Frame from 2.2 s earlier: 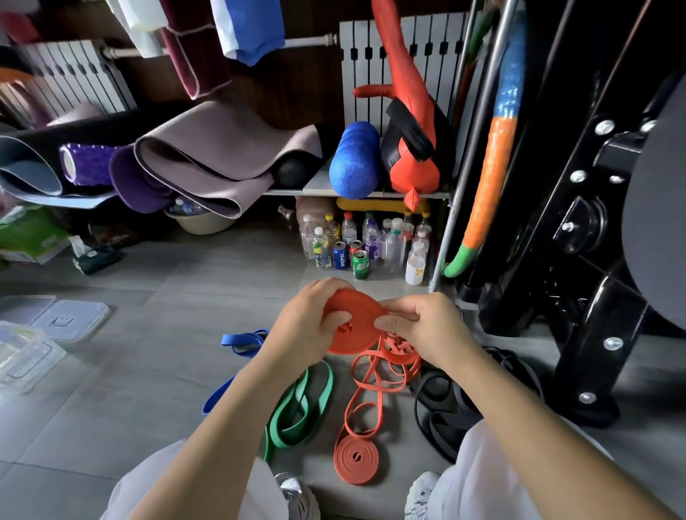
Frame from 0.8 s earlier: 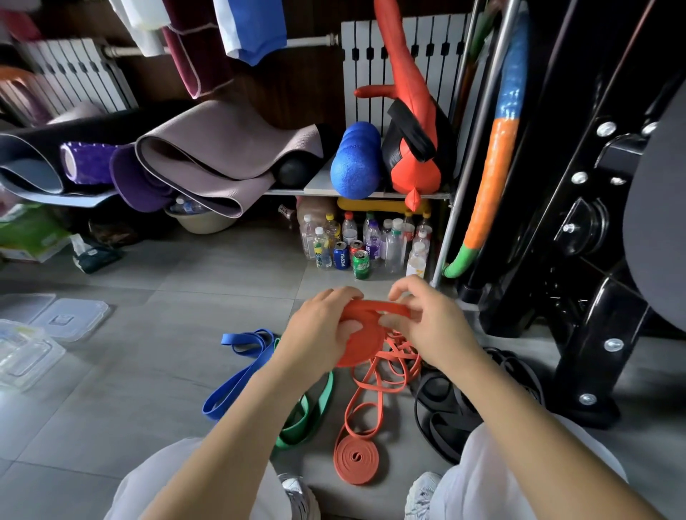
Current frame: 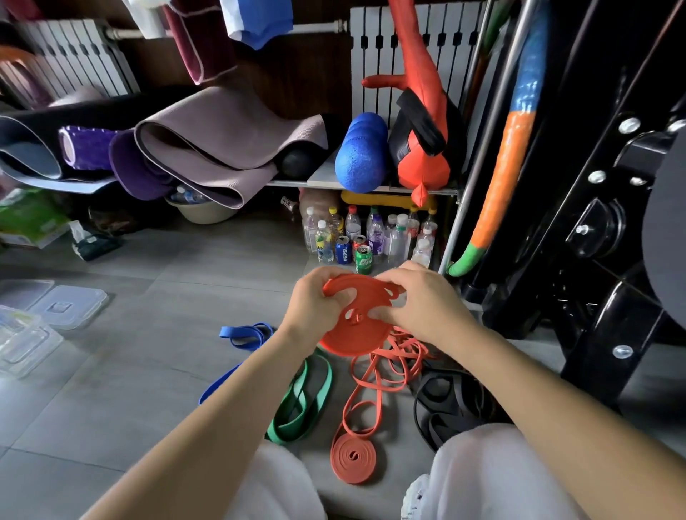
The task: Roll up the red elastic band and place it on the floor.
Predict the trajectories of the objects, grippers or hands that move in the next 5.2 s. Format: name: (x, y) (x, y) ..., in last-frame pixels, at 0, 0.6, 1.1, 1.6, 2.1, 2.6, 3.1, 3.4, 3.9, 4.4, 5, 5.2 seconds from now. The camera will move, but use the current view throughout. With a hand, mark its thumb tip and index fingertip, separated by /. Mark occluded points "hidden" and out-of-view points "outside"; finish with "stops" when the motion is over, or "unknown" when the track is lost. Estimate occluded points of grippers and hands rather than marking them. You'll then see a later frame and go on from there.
bright red coiled elastic band: (356, 314) (365, 364) (369, 444) (383, 445) (370, 421) (375, 426) (375, 406) (377, 405) (375, 421) stops
long red elastic band: (388, 362) (388, 362) (388, 362) (388, 362) (369, 336) (374, 338) (374, 338) (374, 338) (374, 338) (374, 338) (386, 308) (396, 273)
thin red elastic band: (408, 347) (408, 347) (408, 347) (408, 347) (408, 347) (408, 347) (408, 347) (408, 347) (408, 347) (408, 347) (401, 317) (387, 306)
left hand: (352, 287)/(355, 273) (360, 352)/(364, 344) (364, 438)/(368, 429) (349, 434)/(355, 427) (355, 419)/(353, 422) (316, 321)/(313, 308) (359, 445)/(367, 434) (360, 450)/(369, 430) (356, 435)/(353, 418) (358, 385)/(351, 375) (359, 313)/(349, 298) (361, 279)/(346, 260)
right hand: (362, 310)/(368, 279) (363, 367)/(375, 346) (367, 443)/(372, 424) (382, 441)/(389, 439) (376, 427)/(374, 411) (377, 419)/(381, 421) (375, 402)/(387, 399) (379, 402)/(392, 390) (379, 422)/(391, 403) (395, 380)/(391, 376) (402, 268)/(402, 268) (410, 178)/(403, 180)

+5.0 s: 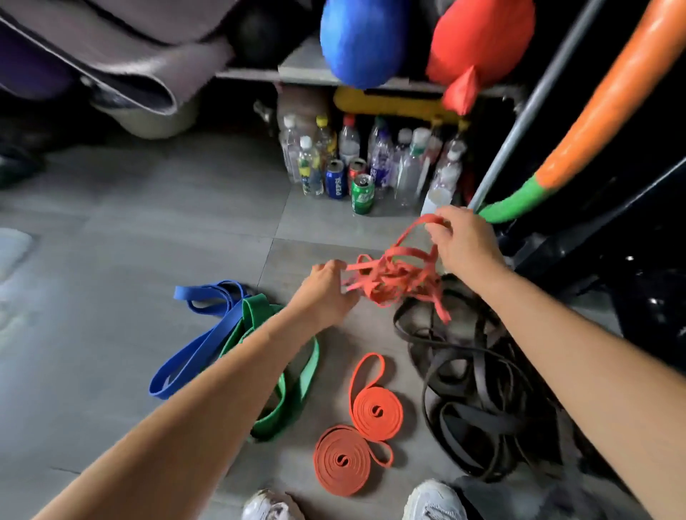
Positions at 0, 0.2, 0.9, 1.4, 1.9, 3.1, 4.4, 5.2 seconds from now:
long red elastic band: (394, 273) (422, 237) (392, 295) (360, 324) (411, 269) (355, 280) (296, 318) (287, 375)
thin red elastic band: (416, 287) (403, 290) (454, 409) (478, 346) (442, 350) (418, 419) (425, 417) (411, 404)
left hand: (356, 290)/(342, 263) (361, 248)/(336, 210) (353, 183)/(474, 150) (340, 236)/(358, 203) (190, 261)/(202, 219) unknown
right hand: (428, 223)/(427, 221) (493, 26)/(479, 27) (361, 345)/(361, 316) (303, 487)/(329, 453) (520, 276)/(535, 278) (448, 356)/(444, 374) outside/(400, 278) (283, 462)/(296, 444)

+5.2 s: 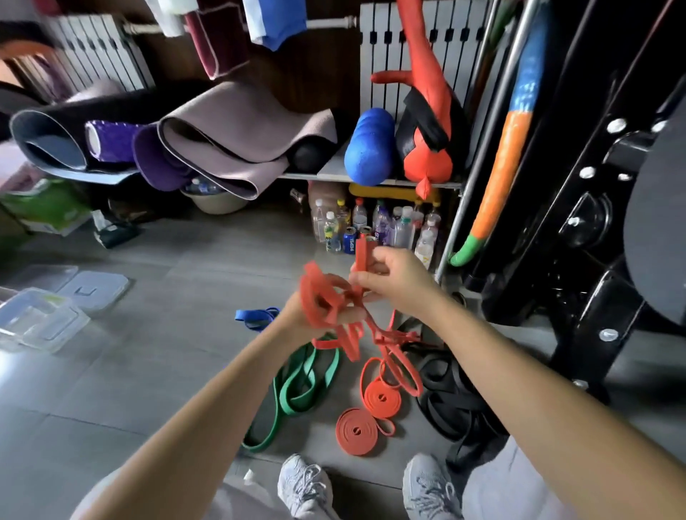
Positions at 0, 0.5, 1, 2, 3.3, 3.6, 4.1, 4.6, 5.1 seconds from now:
long red elastic band: (338, 300) (331, 356) (312, 348) (350, 331) (385, 321) (380, 299) (370, 313) (377, 296) (372, 268)
thin red elastic band: (397, 348) (402, 329) (412, 342) stops
left hand: (350, 317)/(351, 305) (315, 334)/(327, 340) (310, 325)/(304, 328) (344, 329)/(341, 313) (372, 272)/(377, 260) (355, 281)/(360, 268) (370, 323)/(364, 276) (368, 303)/(367, 294) (363, 270)/(368, 268)
right hand: (350, 277)/(353, 272) (388, 349)/(394, 357) (363, 381)/(354, 378) (366, 290)/(368, 283) (369, 295)/(369, 283) (372, 301)/(372, 295) (378, 316)/(372, 309) (376, 315)/(374, 300) (374, 285)/(373, 275)

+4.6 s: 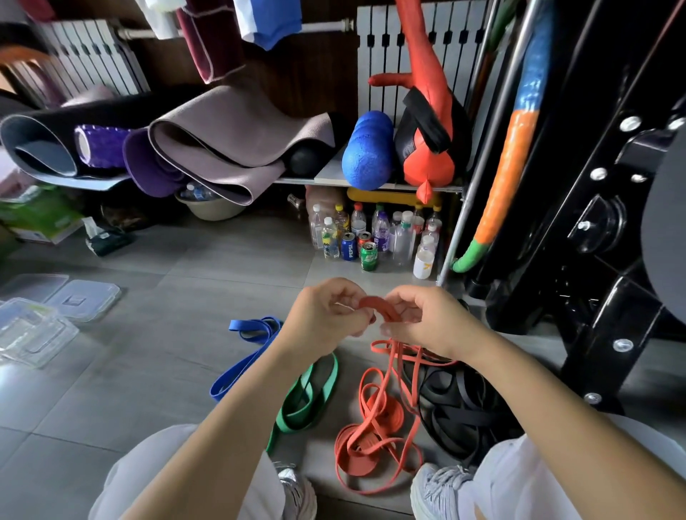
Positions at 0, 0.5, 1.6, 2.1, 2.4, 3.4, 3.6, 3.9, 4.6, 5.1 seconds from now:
long red elastic band: (377, 309) (371, 279) (385, 280) (371, 275) (369, 296) (371, 308) (371, 308) (375, 337) (367, 332) (363, 308)
left hand: (368, 316)/(366, 307) (361, 281)/(367, 279) (375, 293)/(383, 282) (361, 284)/(370, 271) (364, 305)/(365, 292) (363, 309)/(366, 299) (364, 310)/(364, 305) (364, 333)/(371, 325) (369, 336)/(369, 304) (351, 312)/(353, 297)
right hand: (376, 330)/(374, 313) (373, 298)/(372, 287) (387, 298)/(392, 284) (386, 288)/(379, 269) (375, 305)/(368, 298) (370, 322)/(367, 317) (374, 317)/(373, 308) (372, 343)/(371, 337) (370, 342)/(371, 338) (374, 330)/(375, 316)

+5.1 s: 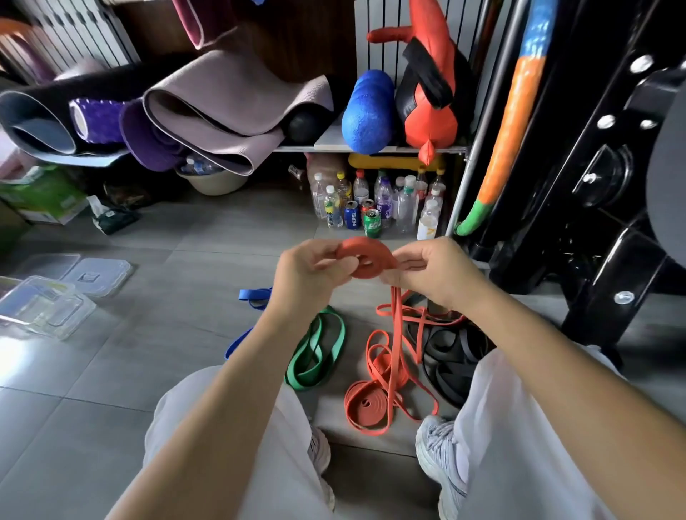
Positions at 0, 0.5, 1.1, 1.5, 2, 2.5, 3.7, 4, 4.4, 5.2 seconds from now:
long red elastic band: (364, 258) (368, 280) (363, 264) (367, 275) (359, 262) (364, 292) (354, 256) (361, 285) (370, 296) (365, 275)
left hand: (354, 263)/(355, 248) (359, 284)/(367, 252) (356, 266)/(360, 253) (362, 280)/(361, 251) (351, 263)/(346, 246) (354, 288)/(367, 268) (346, 256)/(347, 246) (358, 277)/(367, 267) (362, 293)/(370, 275) (357, 280)/(359, 237)
right hand: (376, 279)/(376, 265) (375, 289)/(374, 280) (369, 281)/(367, 264) (378, 286)/(373, 273) (367, 281)/(368, 265) (371, 299)/(368, 288) (370, 275)/(368, 259) (370, 291)/(367, 279) (370, 297)/(368, 291) (367, 282)/(369, 272)

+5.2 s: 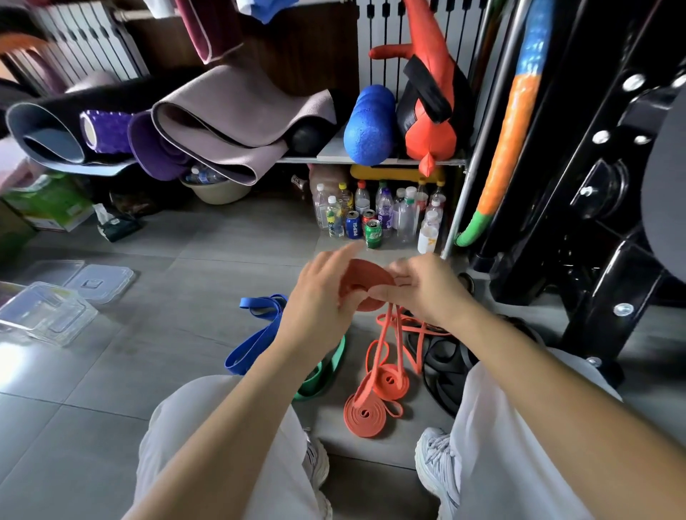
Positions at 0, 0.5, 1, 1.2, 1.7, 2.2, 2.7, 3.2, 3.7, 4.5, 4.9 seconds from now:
long red elastic band: (366, 284) (356, 263) (372, 300) (371, 307) (369, 298) (355, 259) (368, 295) (362, 285) (370, 301) (370, 283) (361, 277)
left hand: (357, 288)/(360, 247) (338, 264)/(338, 238) (361, 289)/(370, 270) (359, 291)/(365, 279) (355, 293)/(364, 274) (335, 259)/(334, 247) (351, 286)/(374, 262) (352, 277)/(359, 250) (365, 290)/(372, 265) (361, 279)/(362, 240) (346, 268)/(351, 249)
right hand: (367, 291)/(369, 281) (369, 274)/(375, 257) (375, 302)/(372, 292) (373, 307)/(370, 299) (366, 296)/(366, 283) (374, 279)/(376, 264) (372, 296)/(370, 286) (372, 289)/(370, 276) (378, 298)/(376, 289) (382, 290)/(379, 275) (379, 283)/(382, 269)

